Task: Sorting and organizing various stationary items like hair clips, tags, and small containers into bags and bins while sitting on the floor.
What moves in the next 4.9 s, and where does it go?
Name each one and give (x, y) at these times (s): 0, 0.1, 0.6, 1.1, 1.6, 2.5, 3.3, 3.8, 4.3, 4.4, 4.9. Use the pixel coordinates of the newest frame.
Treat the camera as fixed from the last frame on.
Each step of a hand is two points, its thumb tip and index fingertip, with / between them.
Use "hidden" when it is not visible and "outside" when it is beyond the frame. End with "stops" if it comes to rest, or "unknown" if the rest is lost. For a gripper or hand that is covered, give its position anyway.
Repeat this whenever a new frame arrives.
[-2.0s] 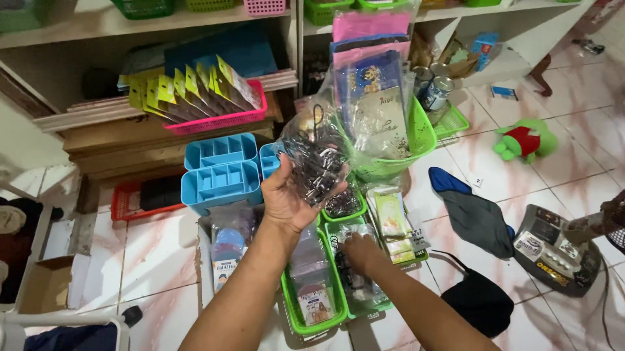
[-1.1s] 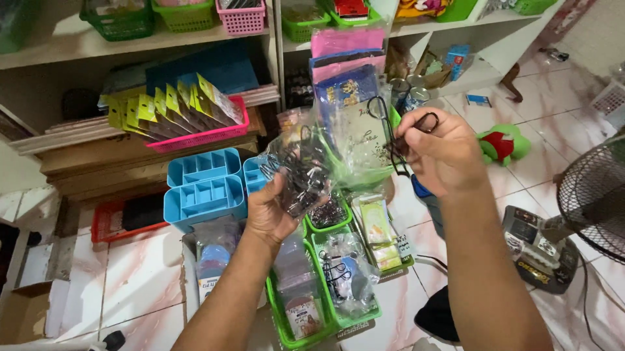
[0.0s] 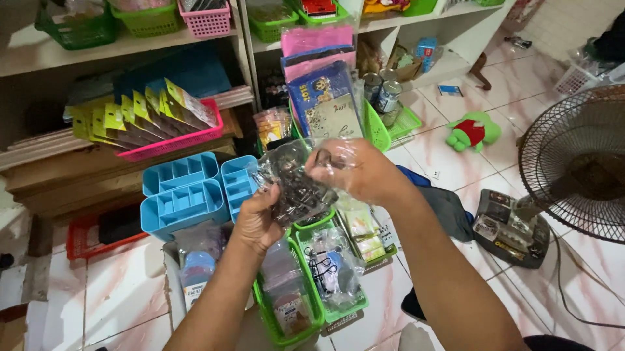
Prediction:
clear plastic bag of black eyelash curlers: (298, 185) (298, 185) (287, 187) (270, 179) (270, 180) (263, 167) (283, 180) (276, 179) (258, 189) (254, 187) (257, 182)
black eyelash curler: hidden hidden hidden hidden (319, 271) (331, 116) (315, 157) hidden hidden hidden hidden
left hand: (276, 188)/(294, 169) (280, 189)/(295, 170) (265, 191)/(289, 170) (240, 183)/(268, 157) (239, 185)/(265, 163) (237, 179)/(259, 157) (270, 186)/(279, 168) (243, 188)/(270, 168) (237, 201)/(271, 167) (237, 191)/(273, 166) (247, 193)/(276, 163)
right hand: (312, 181)/(311, 175) (309, 169)/(309, 164) (300, 182)/(302, 177) (320, 204)/(310, 197) (332, 272)/(331, 267) (361, 120)/(356, 115) (328, 151)/(319, 150) (309, 158)/(287, 128) (325, 250)/(326, 237) (324, 282)/(322, 259) (308, 289)/(317, 271)

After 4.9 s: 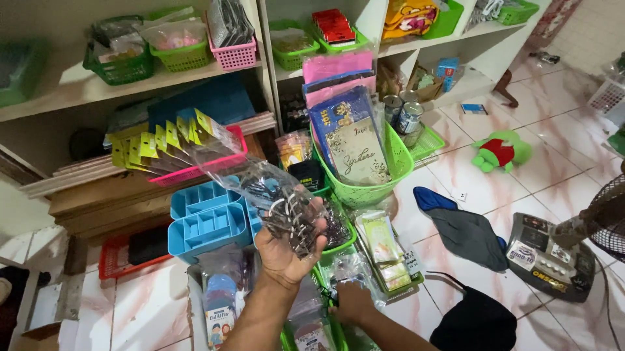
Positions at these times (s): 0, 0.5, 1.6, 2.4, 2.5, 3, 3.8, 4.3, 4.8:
clear plastic bag of black eyelash curlers: (281, 207) (285, 207) (279, 203) (325, 204) (328, 201) (329, 208) (322, 209) stops
black eyelash curler with white pad: hidden (331, 297) (367, 244) (414, 162) (412, 176) (406, 158) (327, 169) (330, 169) (339, 163)
left hand: (271, 218)/(300, 187) (264, 217)/(298, 189) (257, 213)/(293, 186) (300, 217)/(332, 189) (304, 217)/(335, 193) (304, 218)/(338, 195) (289, 214)/(331, 192) (281, 211)/(334, 191) (280, 214)/(338, 186)
right hand: (330, 314)/(339, 295) (320, 313)/(340, 287) (362, 239)/(359, 236) (385, 155)/(387, 146) (385, 188)/(386, 177) (388, 191)/(385, 171) (301, 171)/(303, 166) (321, 181)/(321, 149) (338, 160)/(321, 133)

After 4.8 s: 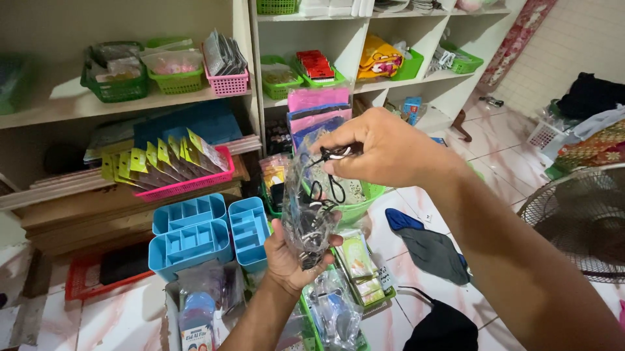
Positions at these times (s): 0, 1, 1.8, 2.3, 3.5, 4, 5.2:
clear plastic bag of black eyelash curlers: (309, 216) (305, 220) (307, 222) (322, 230) (344, 198) (297, 222) (318, 247)
black eyelash curler with white pad: (329, 174) (331, 202) (316, 204) (325, 198) hidden hidden hidden
left hand: (271, 221)/(323, 198) (269, 225)/(321, 204) (273, 223)/(327, 206) (291, 236)/(346, 214) (290, 200)/(322, 214) (324, 282)/(259, 165) (301, 216)/(304, 211)
right hand: (329, 171)/(314, 148) (348, 199)/(330, 203) (322, 201)/(309, 198) (343, 193)/(333, 184) (380, 192)/(377, 143) (313, 215)/(326, 188) (336, 223)/(330, 216)

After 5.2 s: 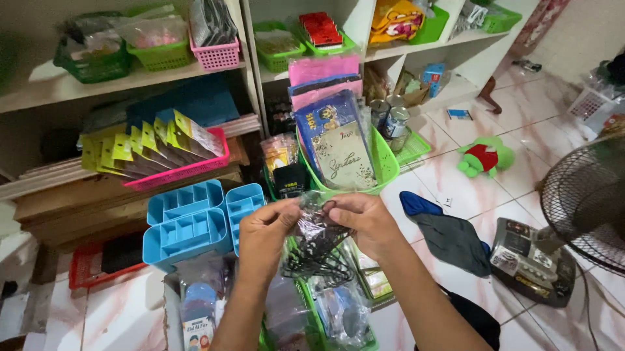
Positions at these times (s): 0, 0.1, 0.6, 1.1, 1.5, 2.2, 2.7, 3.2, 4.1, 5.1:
clear plastic bag of black eyelash curlers: (314, 242) (318, 250) (337, 288) (332, 287) (332, 292) (333, 294) (337, 300) (334, 297) (333, 292) (331, 283)
left hand: (293, 208)/(298, 202) (295, 214)/(300, 208) (319, 262)/(321, 255) (315, 266)/(315, 259) (309, 269)/(310, 268) (307, 262)/(309, 263) (330, 280)/(325, 279) (325, 278)/(317, 271) (320, 273)/(316, 272) (318, 271)/(316, 272)
right hand: (334, 214)/(328, 206) (337, 214)/(330, 209) (340, 257)/(334, 250) (345, 257)/(339, 254) (350, 266)/(343, 262) (352, 275)/(343, 275) (351, 275)/(348, 278) (338, 271)/(336, 269) (338, 264)/(339, 258) (344, 256)/(344, 257)

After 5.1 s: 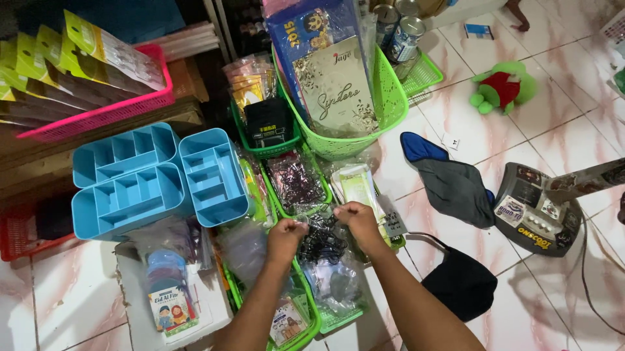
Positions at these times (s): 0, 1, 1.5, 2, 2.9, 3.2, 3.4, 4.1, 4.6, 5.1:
clear plastic bag of black eyelash curlers: (320, 239) (322, 248) (301, 222) (288, 192) hidden hidden hidden hidden hidden hidden
clear bag of small dark metal clips: (297, 179) (290, 182) (345, 172) (320, 185) (287, 184) (296, 191) (295, 202) (287, 265) stops
left hand: (306, 226)/(304, 226) (309, 234)/(297, 227) (288, 213)/(278, 201) (278, 179)/(272, 172) (299, 205)/(274, 180) (294, 210)/(276, 177) (300, 218)/(286, 190) (245, 254)/(242, 250) (256, 256)/(254, 253) (310, 269)/(306, 264)
right hand: (336, 210)/(337, 210) (294, 189)/(307, 185) (343, 184)/(356, 176) (327, 189)/(332, 180) (303, 184)/(312, 174) (328, 206)/(327, 187) (373, 184)/(374, 176) (367, 242)/(381, 222) (338, 287)/(327, 240) (347, 273)/(372, 264)

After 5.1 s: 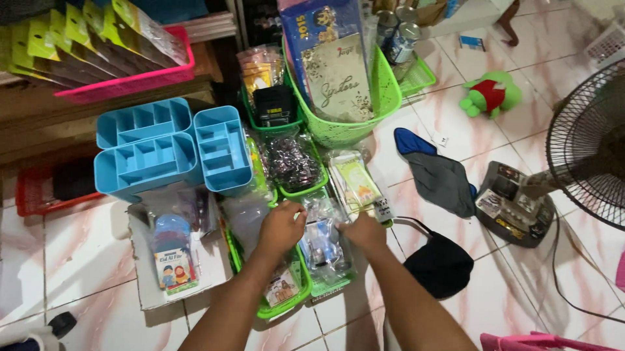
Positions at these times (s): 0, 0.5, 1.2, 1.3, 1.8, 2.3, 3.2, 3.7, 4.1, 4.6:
mint green rectangular basket of packets: (320, 242) (315, 242) (342, 171) (334, 144) (292, 137) (283, 151) (285, 153) (317, 174) (357, 201) (397, 224)
clear packet with a dark makeup puff: (330, 254) (326, 252) (359, 181) (353, 156) (394, 91) (322, 160) (329, 155) (355, 116) (359, 95) (392, 93)
left hand: (304, 213)/(301, 211) (305, 244)/(303, 239) (309, 168)/(323, 160) (322, 148)/(322, 133) (294, 161)/(264, 128) (304, 180)/(260, 155) (302, 180)/(265, 155) (303, 181)/(285, 154) (347, 212)/(329, 178) (386, 240)/(366, 196)
right hand: (335, 227)/(357, 223) (325, 243)/(330, 250) (365, 178)/(354, 174) (361, 147)/(348, 145) (399, 90)/(392, 84) (326, 174)/(327, 129) (321, 170)/(342, 138) (375, 96)/(383, 103) (380, 85)/(377, 66) (414, 73)/(410, 64)

